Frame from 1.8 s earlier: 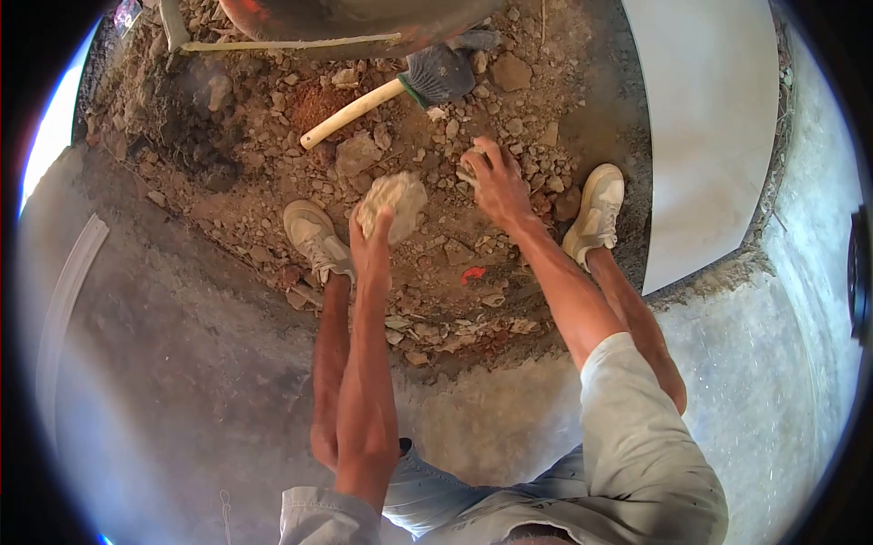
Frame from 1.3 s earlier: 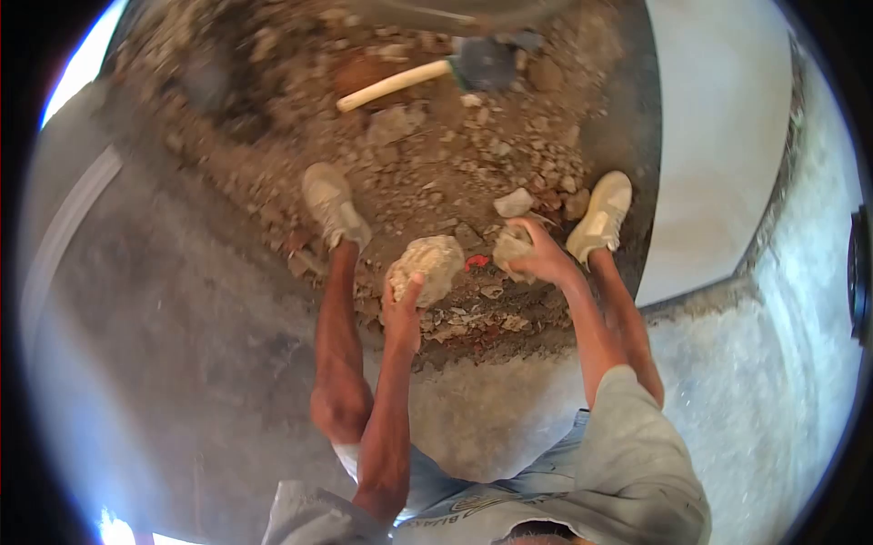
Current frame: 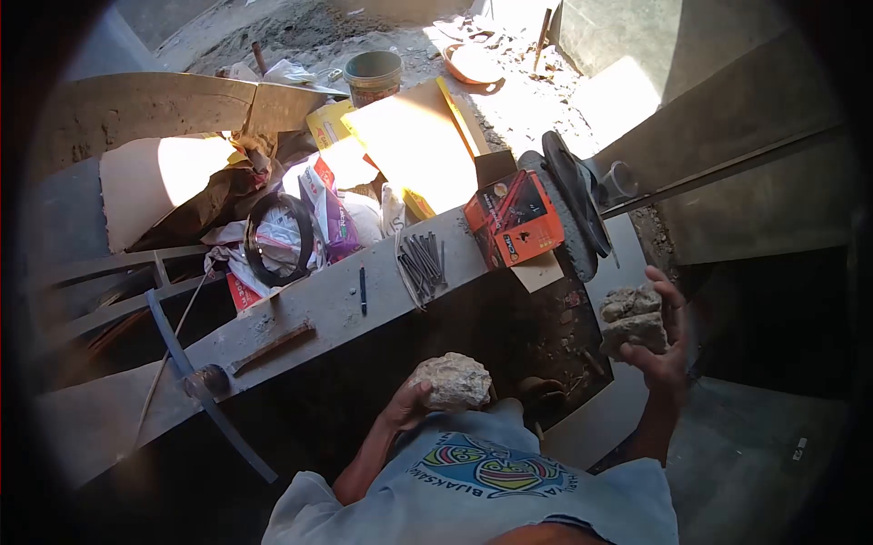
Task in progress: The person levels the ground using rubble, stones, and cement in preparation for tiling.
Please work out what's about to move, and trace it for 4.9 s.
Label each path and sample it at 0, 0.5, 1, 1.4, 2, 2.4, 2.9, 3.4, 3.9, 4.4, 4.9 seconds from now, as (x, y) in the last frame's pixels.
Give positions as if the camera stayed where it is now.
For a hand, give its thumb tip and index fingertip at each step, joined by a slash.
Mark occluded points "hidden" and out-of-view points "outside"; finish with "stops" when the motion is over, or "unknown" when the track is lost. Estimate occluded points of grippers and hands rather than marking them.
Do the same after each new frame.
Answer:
rough pale concrete chunk: (452, 381) (441, 378) (435, 371) (446, 361) (439, 122) hidden hidden hidden hidden hidden hidden
grey rubble pieces: (633, 322) (571, 39) (549, 61) hidden hidden hidden hidden hidden hidden hidden hidden
left hand: (430, 383)/(456, 362) (416, 380)/(438, 366) (413, 374)/(433, 362) (412, 366)/(435, 341) (449, 112)/(424, 107) (445, 112)/(410, 87) (500, 471)/(497, 446) (449, 437)/(440, 417) (528, 420)/(525, 403) (442, 429)/(451, 407) (457, 451)/(468, 437)
right hand: (624, 352)/(655, 282) (556, 49)/(570, 14) (539, 66)/(545, 39) (558, 72)/(558, 32) (594, 369)/(609, 352) (498, 444)/(487, 443) (457, 476)/(450, 469) (411, 507)/(407, 498) (362, 488)/(361, 480) (364, 491)/(366, 487) (400, 477)/(400, 478)

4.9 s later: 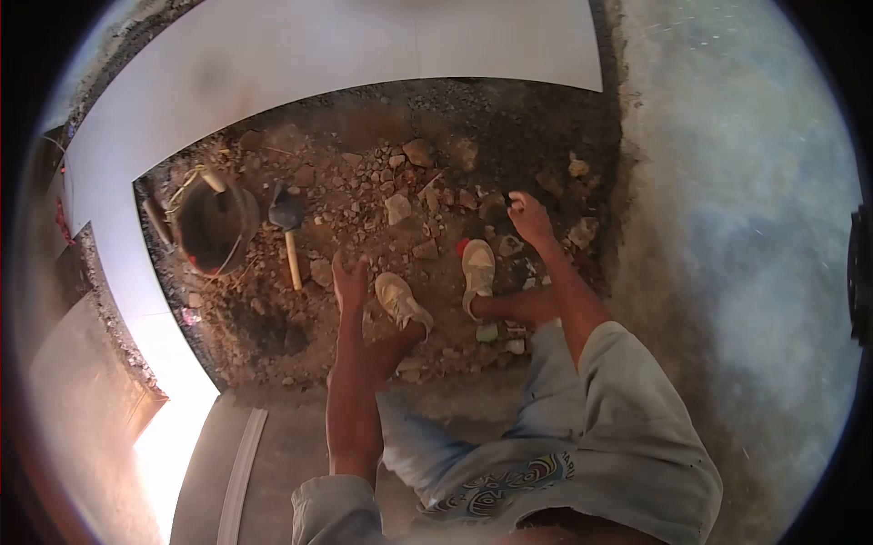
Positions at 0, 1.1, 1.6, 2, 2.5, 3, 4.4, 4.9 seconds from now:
pale angular stone: (397, 208) (397, 217) (380, 218) (375, 226) (374, 227) (373, 232) hidden hidden
left hand: (368, 258)/(340, 254) (384, 208)/(387, 203) (363, 216)/(374, 210) (359, 222)/(369, 216) (358, 223)/(368, 216) (355, 229)/(365, 223) (360, 231)/(372, 211) (356, 219)/(370, 202)
right hand: (515, 209)/(516, 195) (458, 145)/(474, 136) (456, 146)/(472, 139) (443, 160)/(446, 130) (444, 165)/(455, 128) (448, 163)/(449, 139) (390, 237)/(392, 228) (400, 253)/(395, 249)

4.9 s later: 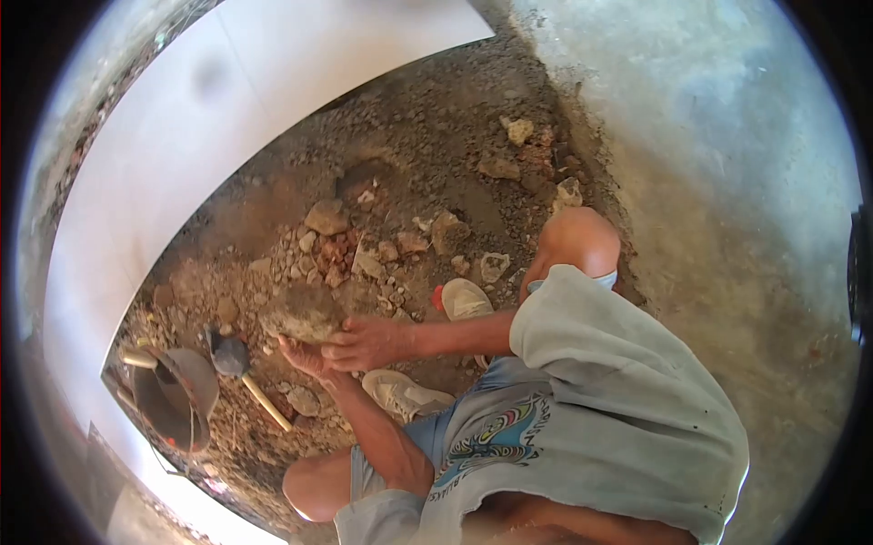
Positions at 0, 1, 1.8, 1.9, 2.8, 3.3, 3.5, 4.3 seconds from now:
pale angular stone: hidden (316, 316) (298, 351) (304, 351) (292, 358) (295, 367) (293, 368) (314, 351)
flat green-faced concrete slab: (303, 313) (314, 349) (304, 388) (305, 387) (296, 384) (298, 394) (299, 397) (315, 380)
flat brown rubble shard: (498, 166) (494, 172) (331, 241) (317, 243) (313, 244) (308, 243) (315, 247) (313, 260)
left hand: (278, 343)/(286, 311) (286, 347)/(306, 302) (284, 380)/(283, 336) (285, 380)/(284, 337) (274, 395)/(273, 352) (273, 403)/(273, 359) (275, 404)/(276, 359) (284, 393)/(290, 349)
right hand: (348, 361)/(337, 360) (498, 190)/(500, 149) (353, 248)/(327, 223) (338, 250)/(316, 222) (338, 259)/(303, 220) (325, 267)/(301, 220) (335, 269)/(306, 222) (329, 283)/(306, 245)

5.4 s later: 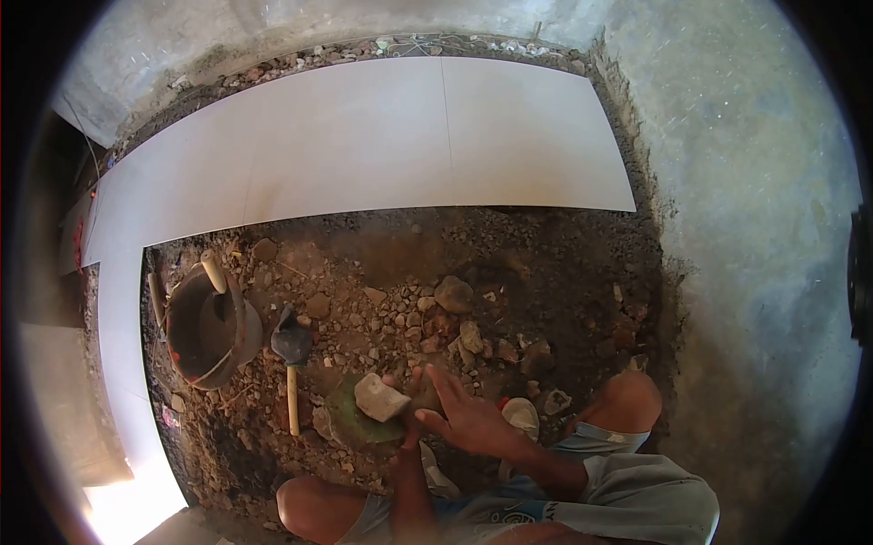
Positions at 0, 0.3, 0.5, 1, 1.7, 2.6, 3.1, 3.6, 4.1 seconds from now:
pale angular stone: (381, 398) (389, 405) (371, 414) (385, 420) (384, 419) (390, 417) (397, 415) (387, 414) (381, 422)
flat green-faced concrete slab: (356, 416) (365, 424) (350, 435) (359, 439) (359, 436) (365, 436) (369, 432) (361, 430) (355, 437)
flat brown rubble shard: (424, 398) (440, 419) (417, 431) (431, 444) (427, 442) (431, 438) (436, 437) (428, 436) (425, 443)
chunky brown rock: (454, 294) (454, 294) (454, 294) (447, 295) (447, 295) (470, 354) (459, 367) (453, 394) (446, 377)
left hand: (366, 411)/(372, 376) (377, 421)/(386, 387) (359, 421)/(368, 389) (367, 427)/(381, 395) (369, 425)/(378, 394) (374, 428)/(383, 392) (377, 424)/(388, 388) (370, 423)/(380, 387) (365, 432)/(371, 394)
right hand: (422, 413)/(436, 369) (472, 349)/(480, 315) (459, 326)/(480, 290) (446, 309)/(464, 281) (444, 309)/(457, 274) (473, 328)/(476, 325) (452, 353)/(482, 330) (447, 379)/(460, 350) (449, 389)/(463, 362)

